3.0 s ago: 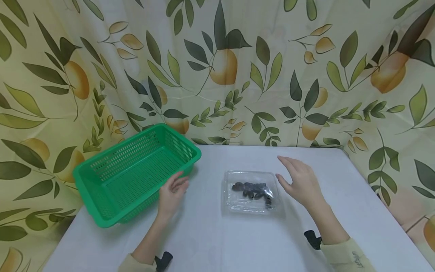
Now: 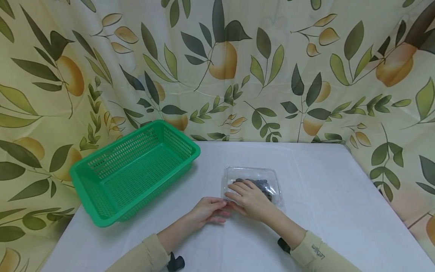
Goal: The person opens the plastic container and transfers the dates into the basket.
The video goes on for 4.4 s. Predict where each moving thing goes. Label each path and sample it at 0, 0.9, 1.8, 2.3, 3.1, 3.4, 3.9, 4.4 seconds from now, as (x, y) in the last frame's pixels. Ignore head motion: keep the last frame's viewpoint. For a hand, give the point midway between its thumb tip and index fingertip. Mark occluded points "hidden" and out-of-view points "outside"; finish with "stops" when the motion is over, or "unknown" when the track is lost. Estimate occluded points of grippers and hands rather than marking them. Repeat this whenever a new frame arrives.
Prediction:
clear plastic clamshell container: (253, 188) (253, 187) (253, 187) (253, 186) (253, 183) (252, 180) stops
right hand: (236, 199) (235, 201) (236, 197) (239, 185) (252, 151) (252, 141) (250, 135) (248, 137)

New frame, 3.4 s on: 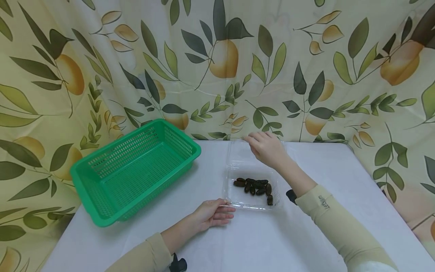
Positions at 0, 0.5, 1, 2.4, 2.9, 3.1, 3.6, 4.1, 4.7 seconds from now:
right hand: (253, 141) (251, 134) (249, 137) (269, 146) (292, 174) (292, 183) (285, 191) stops

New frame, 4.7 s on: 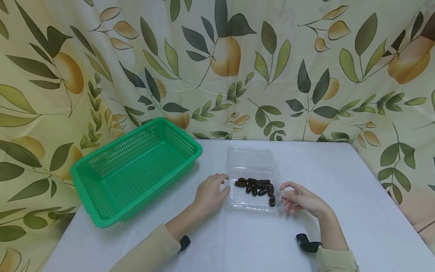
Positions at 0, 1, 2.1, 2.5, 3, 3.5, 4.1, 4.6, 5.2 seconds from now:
dark brown date: (241, 184) (243, 184) (241, 170) (239, 165) (196, 145) (177, 149) (176, 164) stops
left hand: (236, 185) (248, 182) (252, 182) (242, 166) (202, 148) (183, 152) (180, 155) (193, 141) (237, 166)

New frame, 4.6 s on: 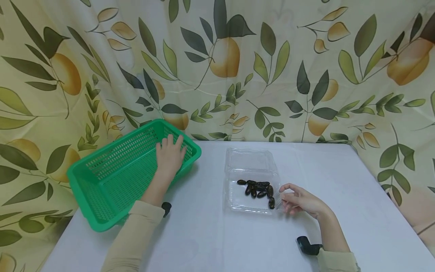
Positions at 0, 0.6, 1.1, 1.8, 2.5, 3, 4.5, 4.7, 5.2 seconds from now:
dark brown date: (241, 182) (241, 182) hidden hidden hidden hidden (246, 179) (243, 175) (226, 162)
left hand: (192, 143) (236, 168) (252, 181) (250, 184) (250, 186) (251, 187) (253, 179) (249, 175) (233, 163)

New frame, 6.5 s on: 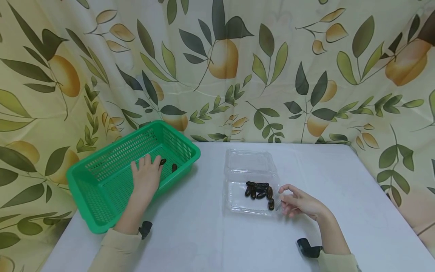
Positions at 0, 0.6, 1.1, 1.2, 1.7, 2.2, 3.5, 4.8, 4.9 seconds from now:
dark brown date: (162, 162) (156, 169) (155, 172) (156, 172) (166, 171) stops
left hand: (169, 164) (162, 170) (161, 173) (161, 173) (164, 168) (191, 160) (256, 185) (254, 189) (254, 189)

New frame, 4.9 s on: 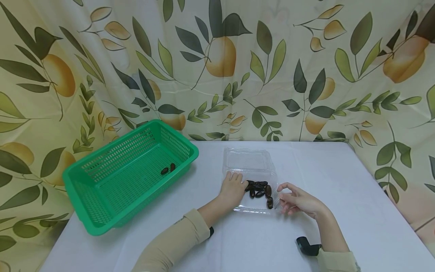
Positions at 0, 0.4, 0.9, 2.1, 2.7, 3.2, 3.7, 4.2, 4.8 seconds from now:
dark brown date: (247, 188) (248, 187) (244, 173) (171, 159) (150, 169) (147, 176) (149, 186) stops
left hand: (253, 187) (253, 186) (248, 174) (176, 162) (154, 170) (151, 178) (151, 178) (167, 165) (216, 171)

